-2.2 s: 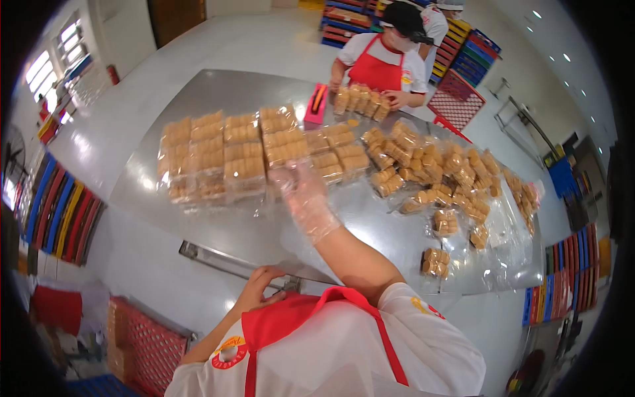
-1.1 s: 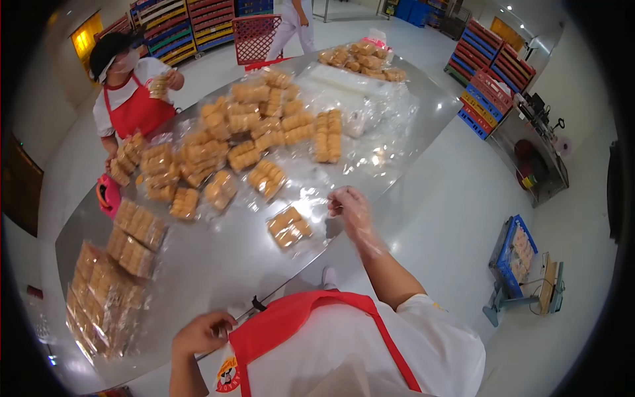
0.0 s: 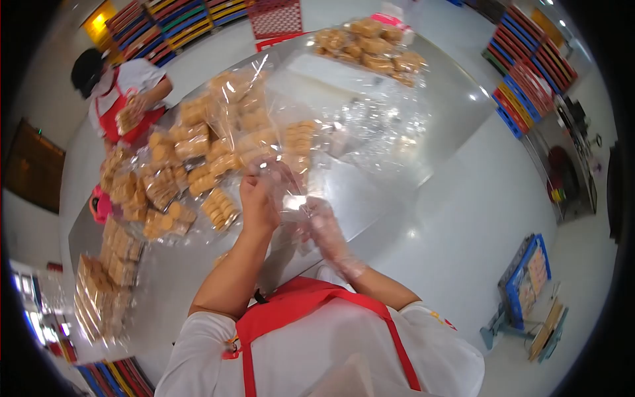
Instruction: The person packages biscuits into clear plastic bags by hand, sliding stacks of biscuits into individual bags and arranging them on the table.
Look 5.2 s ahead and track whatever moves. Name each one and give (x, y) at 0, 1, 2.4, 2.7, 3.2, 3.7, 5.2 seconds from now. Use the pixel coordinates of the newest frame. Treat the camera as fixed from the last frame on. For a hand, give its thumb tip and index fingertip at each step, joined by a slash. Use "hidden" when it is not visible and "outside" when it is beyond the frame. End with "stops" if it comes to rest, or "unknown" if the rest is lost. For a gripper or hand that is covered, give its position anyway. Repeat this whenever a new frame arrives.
large clear plastic bag: (256, 134) (149, 302) (111, 294) (98, 301) (131, 353) (157, 314) (89, 355)
left hand: (276, 175)/(276, 160) (109, 295)/(104, 285) (182, 366)/(180, 359) (183, 377)/(182, 370) (136, 353)/(133, 335) (213, 370)/(212, 362) (89, 375)/(80, 376)
right hand: (306, 216)/(303, 210) (189, 317)/(194, 325) (130, 306)/(109, 291) (131, 344)/(102, 316) (143, 379)/(132, 371) (132, 302)/(138, 271) (118, 358)/(103, 308)

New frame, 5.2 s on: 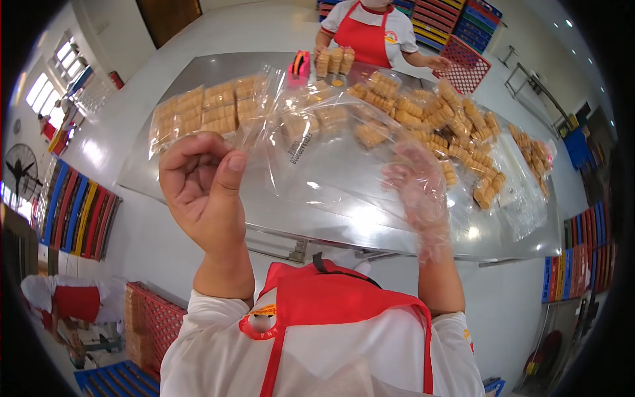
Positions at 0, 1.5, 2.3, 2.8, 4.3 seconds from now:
large clear plastic bag: (322, 144) (500, 230) (555, 297) (541, 299) (522, 250)
left hand: (236, 161)/(201, 139) (537, 187)/(547, 205) (587, 212)/(602, 200) (575, 184)/(588, 184) (522, 215)/(520, 210)
right hand: (408, 195)/(407, 141) (527, 283)/(539, 239) (524, 332)/(554, 346) (512, 306)/(541, 331) (548, 318)/(548, 286)

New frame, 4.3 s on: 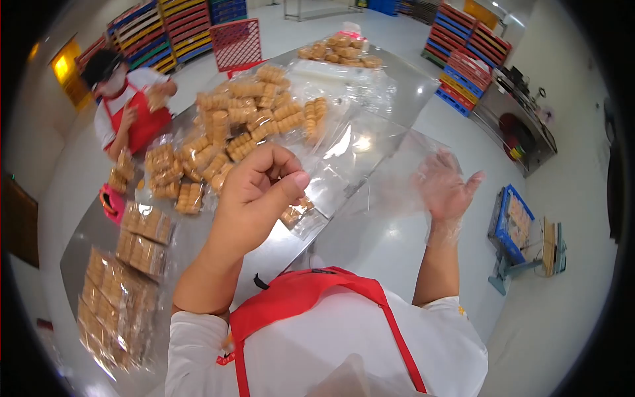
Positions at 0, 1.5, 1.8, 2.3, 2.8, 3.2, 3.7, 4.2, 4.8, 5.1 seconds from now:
large clear plastic bag: (372, 167) (228, 232) stops
small wrapped biscuit pack: (296, 210) (279, 211) (283, 211) (270, 221) (274, 235) (269, 241) (270, 240) (262, 239) (273, 251) (270, 252)
left hand: (304, 179)/(299, 175) (260, 296)/(258, 290) (264, 285)/(261, 268) (275, 250)/(272, 238) (264, 247)/(263, 236) (255, 235)/(251, 232) (255, 232)/(253, 232) (255, 236)/(248, 230) (257, 234)/(260, 236) (252, 238)/(254, 239)
right hand: (476, 174)/(443, 151) (280, 227)/(287, 194) (290, 226)/(295, 210) (297, 241)/(295, 226) (294, 228)/(299, 236) (277, 227)/(274, 212) (272, 217)/(268, 215) (270, 228)/(267, 226) (269, 229)/(270, 229) (263, 225)/(266, 228)

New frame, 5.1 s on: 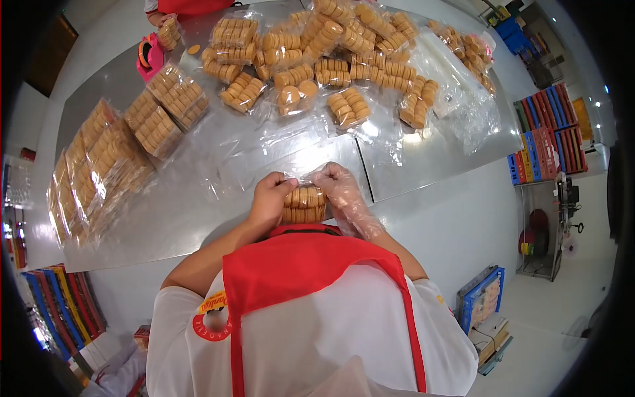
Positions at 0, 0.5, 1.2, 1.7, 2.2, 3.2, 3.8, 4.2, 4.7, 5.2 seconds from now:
large clear plastic bag: (276, 155) (276, 155) (276, 155) (276, 155) (276, 155) (279, 138) (263, 130) (253, 158) (221, 180) (297, 182)
small wrapped biscuit pack: (304, 204) (298, 201) (298, 204) (298, 208) (292, 207) (350, 177) (387, 148) (316, 153) (275, 207) (270, 144)
left hand: (293, 178)/(294, 180) (292, 176)/(295, 175) (284, 183)/(280, 188) (278, 192)/(283, 183) (295, 223)/(287, 196) (344, 132)/(344, 126) (290, 160)/(289, 158) (217, 203)/(222, 149) (235, 229)/(244, 172) (333, 334)/(365, 333)
right hand: (315, 173)/(316, 178) (304, 176)/(304, 182) (305, 173)/(303, 182) (301, 177)/(297, 178) (302, 196)/(297, 194) (369, 161)/(357, 151) (400, 146)/(399, 118) (342, 212)/(337, 61) (266, 232)/(259, 157) (277, 164)/(299, 100)

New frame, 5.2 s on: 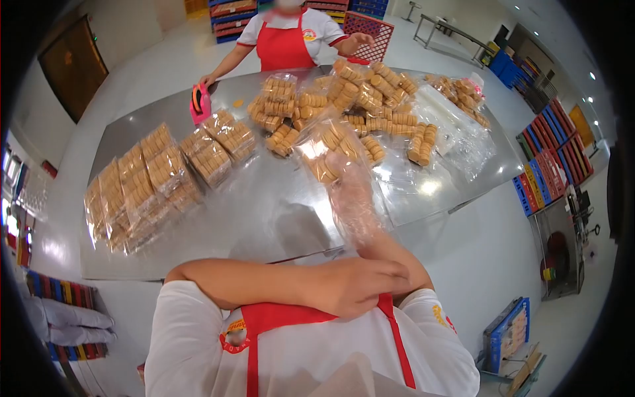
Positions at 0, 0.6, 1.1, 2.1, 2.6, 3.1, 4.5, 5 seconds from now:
large clear plastic bag: (342, 177) (314, 191) (345, 195) (367, 176) (346, 167) (328, 184) (291, 199) (291, 199)
small wrapped biscuit pack: (325, 151) (306, 155) (335, 162) (342, 152) (321, 148) (287, 180) (272, 183) (272, 183)
right hand: (333, 157)/(341, 128) (285, 186)/(315, 129) (323, 189)/(341, 140) (347, 172)/(347, 131) (319, 171)/(329, 124) (300, 185)/(297, 149) (368, 182)/(363, 169) (317, 139)/(313, 135)

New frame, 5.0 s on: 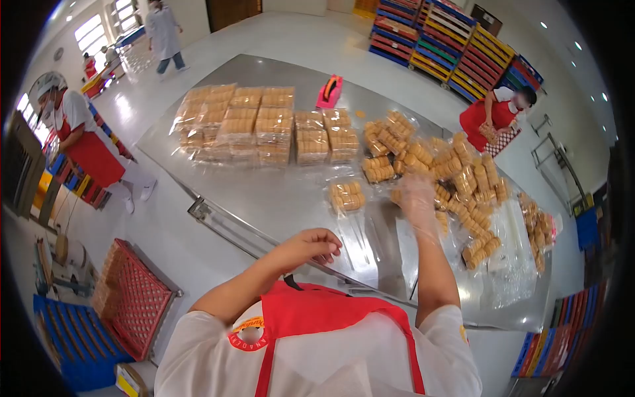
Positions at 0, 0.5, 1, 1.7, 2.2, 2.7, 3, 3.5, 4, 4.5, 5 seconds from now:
small wrapped biscuit pack: (405, 194) (380, 235) (368, 256) (350, 255) (341, 265) (333, 268) (333, 268) (334, 269) (339, 269) (404, 244) (430, 291)
left hand: (336, 246)/(340, 245) (364, 223)/(356, 204) (344, 236)/(339, 240) (344, 240)/(339, 239) (324, 244)/(320, 251) (313, 255)/(325, 252) (310, 255)/(323, 256) (324, 271)/(320, 259) (318, 291)/(311, 263) (374, 243)/(365, 263) (378, 280)/(387, 275)
right hand: (405, 187)/(404, 182) (382, 214)/(377, 211) (368, 243)/(365, 246) (358, 238)/(354, 246) (347, 243)/(342, 250) (345, 251)/(336, 255) (345, 251)/(336, 256) (343, 265)/(334, 259) (336, 271)/(329, 262) (397, 242)/(386, 218) (423, 295)/(419, 278)

